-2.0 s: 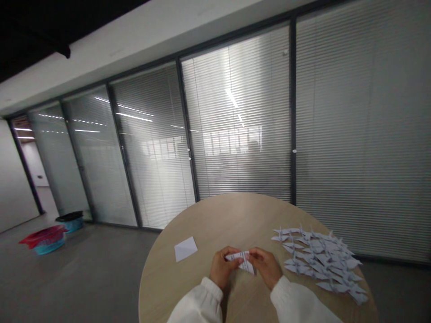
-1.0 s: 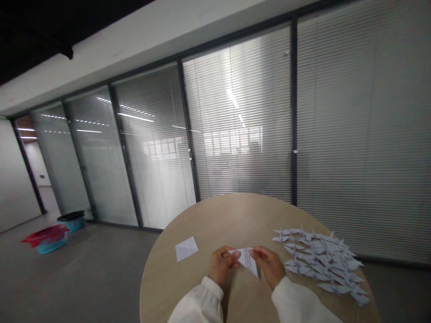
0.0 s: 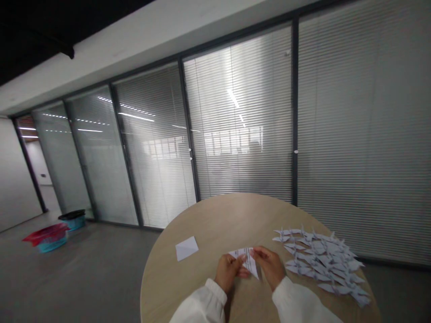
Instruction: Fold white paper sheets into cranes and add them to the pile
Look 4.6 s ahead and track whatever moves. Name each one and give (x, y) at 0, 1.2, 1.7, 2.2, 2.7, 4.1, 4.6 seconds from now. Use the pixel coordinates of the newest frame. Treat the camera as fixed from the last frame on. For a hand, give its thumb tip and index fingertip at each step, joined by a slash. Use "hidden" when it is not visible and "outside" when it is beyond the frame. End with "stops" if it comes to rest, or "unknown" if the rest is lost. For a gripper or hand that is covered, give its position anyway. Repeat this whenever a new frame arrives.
white paper sheet with printed text: (249, 259) (247, 254) (248, 248) (243, 248) (241, 253) (235, 262) (237, 257)
left hand: (247, 257)/(250, 267) (257, 267)/(260, 286) (254, 263)/(258, 286) (237, 250)/(236, 243) (243, 252)/(244, 247) (239, 256)/(237, 256) (237, 254)/(236, 254)
right hand: (251, 252)/(250, 254) (254, 249)/(251, 250) (257, 246)/(253, 247) (251, 251)/(251, 254) (244, 262)/(246, 267) (257, 270)/(235, 255) (249, 268)/(243, 265)

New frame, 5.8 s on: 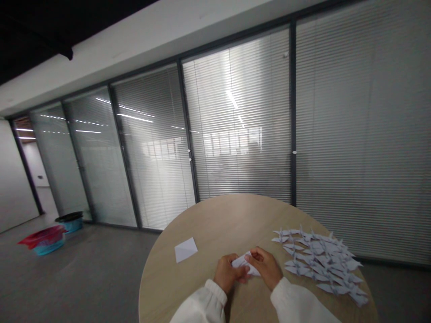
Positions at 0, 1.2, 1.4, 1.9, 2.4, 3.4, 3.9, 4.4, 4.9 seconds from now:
white paper sheet with printed text: (245, 264) (247, 265) (248, 264) (248, 263) (249, 262) (243, 260) (243, 253) (245, 248) (245, 246)
left hand: (251, 267)/(245, 268) (252, 268)/(247, 269) (251, 266)/(246, 268) (249, 263)/(243, 265) (239, 251)/(238, 258) (244, 255)/(247, 267) (246, 257)/(251, 272) (247, 261)/(249, 276) (247, 261)/(247, 279)
right hand: (247, 255)/(247, 257) (248, 255)/(247, 259) (248, 253)/(248, 259) (250, 252)/(249, 258) (250, 249)/(249, 255) (250, 253)/(248, 258) (251, 251)/(250, 255) (253, 249)/(252, 252) (255, 248)/(253, 250)

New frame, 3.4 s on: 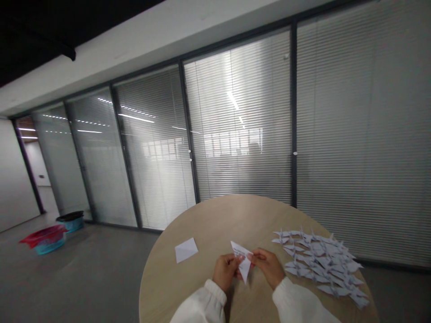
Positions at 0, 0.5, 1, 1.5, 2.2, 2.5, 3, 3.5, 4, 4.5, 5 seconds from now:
white paper sheet with printed text: (243, 261) (243, 254) (245, 249) (246, 247) (238, 256) (239, 255) (250, 261) (250, 261) (243, 257) (247, 254) (247, 256)
left hand: (244, 256)/(247, 268) (246, 258)/(251, 273) (247, 262)/(249, 277) (247, 262)/(247, 281) (239, 253)/(240, 245) (238, 252)/(240, 244) (243, 258)/(246, 251) (249, 271)/(241, 240) (244, 263)/(231, 235) (241, 260)/(231, 237) (247, 270)/(246, 252)
right hand: (250, 254)/(248, 259) (251, 252)/(250, 256) (253, 250)/(252, 253) (255, 249)/(253, 251) (245, 262)/(246, 266) (246, 260)/(249, 264) (258, 247)/(258, 249) (259, 248)/(260, 242) (252, 255)/(251, 250) (256, 250)/(256, 247) (256, 250)/(258, 238)

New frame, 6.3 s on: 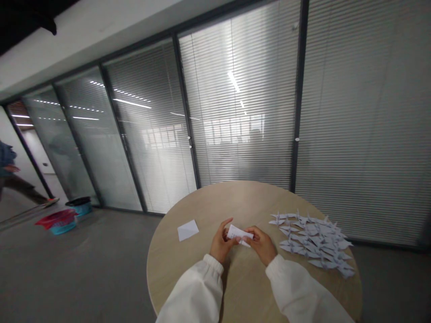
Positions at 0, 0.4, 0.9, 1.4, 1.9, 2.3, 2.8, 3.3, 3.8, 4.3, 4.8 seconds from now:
left hand: (240, 239)/(232, 220) (238, 236)/(234, 229) (239, 236)/(234, 230) (239, 236)/(234, 231) (234, 230)/(234, 227) (239, 237)/(235, 234) (228, 225)/(233, 229) (236, 236)/(236, 232) (241, 239)/(242, 235) (240, 240)/(240, 232) (240, 239)/(237, 225)
right hand: (243, 237)/(244, 233) (244, 237)/(245, 236) (244, 237)/(245, 236) (244, 237)/(244, 236) (244, 238)/(245, 230) (249, 232)/(248, 231) (243, 243)/(238, 240) (241, 242)/(242, 241) (243, 240)/(244, 232) stops

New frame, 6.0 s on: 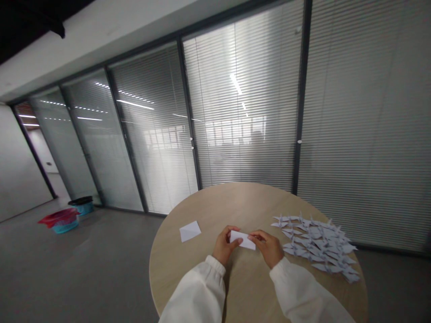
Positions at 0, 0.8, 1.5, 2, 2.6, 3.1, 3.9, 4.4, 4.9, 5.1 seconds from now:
left hand: (243, 240)/(239, 232) (241, 238)/(238, 232) (243, 244)/(242, 238) (246, 249)/(240, 230) (243, 240)/(240, 234) (239, 234)/(237, 239) (238, 232)/(237, 240) (240, 236)/(238, 246) (240, 237)/(240, 248) (240, 236)/(242, 248)
right hand: (250, 236)/(249, 237) (251, 236)/(250, 236) (247, 240)/(247, 242) (248, 238)/(247, 240) (248, 238)/(247, 241) (246, 241)/(246, 244) (247, 242)/(246, 245) (245, 243)/(244, 245) (248, 239)/(246, 244) (248, 238)/(246, 242)

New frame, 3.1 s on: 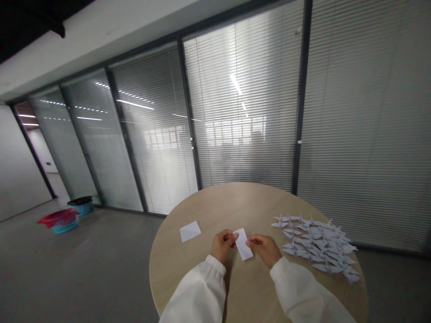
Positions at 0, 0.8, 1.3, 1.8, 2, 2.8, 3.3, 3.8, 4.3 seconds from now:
white paper sheet with printed text: (243, 244) (242, 245) (242, 244) (243, 239) (243, 239) (246, 233) (246, 234) (244, 234) (246, 240)
left hand: (239, 234)/(237, 239) (238, 231)/(238, 240) (240, 236)/(238, 246) (240, 236)/(241, 248) (241, 236)/(242, 248) (241, 236)/(240, 252) (238, 235)/(239, 225) (243, 241)/(244, 238) (244, 241)/(241, 237)

